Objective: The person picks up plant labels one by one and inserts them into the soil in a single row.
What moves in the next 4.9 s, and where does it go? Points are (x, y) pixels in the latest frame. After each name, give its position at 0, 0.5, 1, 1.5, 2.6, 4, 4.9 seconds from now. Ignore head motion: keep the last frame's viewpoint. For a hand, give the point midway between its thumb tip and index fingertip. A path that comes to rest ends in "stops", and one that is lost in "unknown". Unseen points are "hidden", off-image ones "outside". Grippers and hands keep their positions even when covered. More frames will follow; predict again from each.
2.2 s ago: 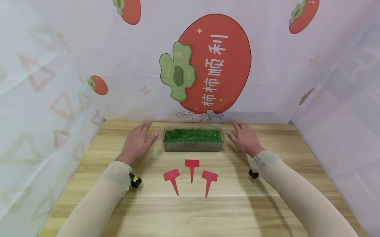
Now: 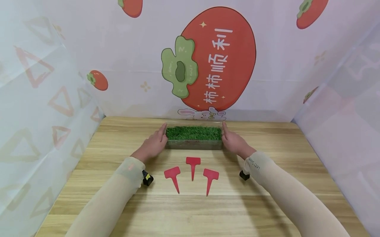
left hand: (163, 127) (163, 129) (163, 132) (162, 132) (162, 145) (214, 189) (213, 191)

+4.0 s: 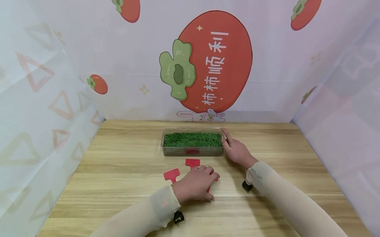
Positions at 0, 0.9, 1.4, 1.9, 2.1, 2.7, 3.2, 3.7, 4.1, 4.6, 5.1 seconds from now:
red T-shaped plant label: (211, 184) (211, 184) (211, 182) (212, 182) (213, 181) (211, 183) (208, 181) (194, 166) (187, 153) (177, 134) (174, 133)
left hand: (213, 190) (213, 193) (212, 193) (213, 191) (213, 187) (212, 180) (209, 179) (196, 160) (185, 149) (174, 131) (172, 130)

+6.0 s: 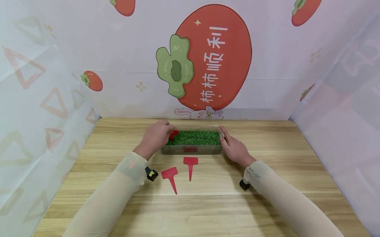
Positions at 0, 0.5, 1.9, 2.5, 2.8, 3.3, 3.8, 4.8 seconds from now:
left hand: (171, 133) (172, 133) (172, 134) (172, 134) (172, 134) (171, 133) (172, 131) (179, 151)

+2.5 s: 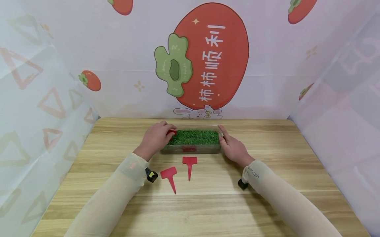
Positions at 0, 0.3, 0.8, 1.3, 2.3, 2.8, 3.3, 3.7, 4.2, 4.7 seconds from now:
left hand: (172, 133) (171, 133) (171, 133) (171, 130) (180, 150) (190, 164) (191, 169) (192, 171) stops

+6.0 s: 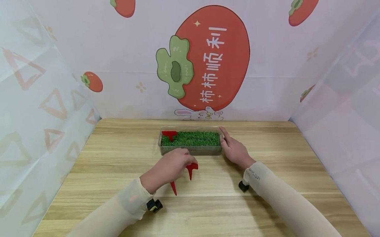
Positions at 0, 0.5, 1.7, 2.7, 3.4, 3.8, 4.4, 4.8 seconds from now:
red T-shaped plant label: (191, 169) (189, 146) (187, 133) stops
left hand: (189, 166) (185, 144) (184, 132) (190, 132) (188, 134) (188, 134) (188, 134) (183, 130)

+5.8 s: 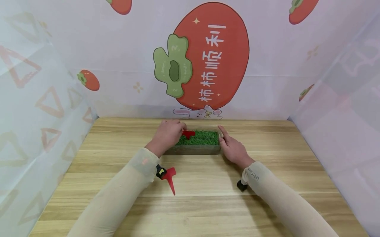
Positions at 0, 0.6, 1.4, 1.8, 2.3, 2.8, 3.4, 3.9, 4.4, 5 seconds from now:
red T-shaped plant label: (169, 177) (169, 177) (169, 177) (169, 177) (169, 177) (171, 179) (173, 176) (173, 175) (174, 174) (178, 171)
left hand: (181, 132) (177, 131) (168, 159) (172, 175) (173, 184) (173, 183) (172, 178) (174, 179) (173, 170) (176, 167)

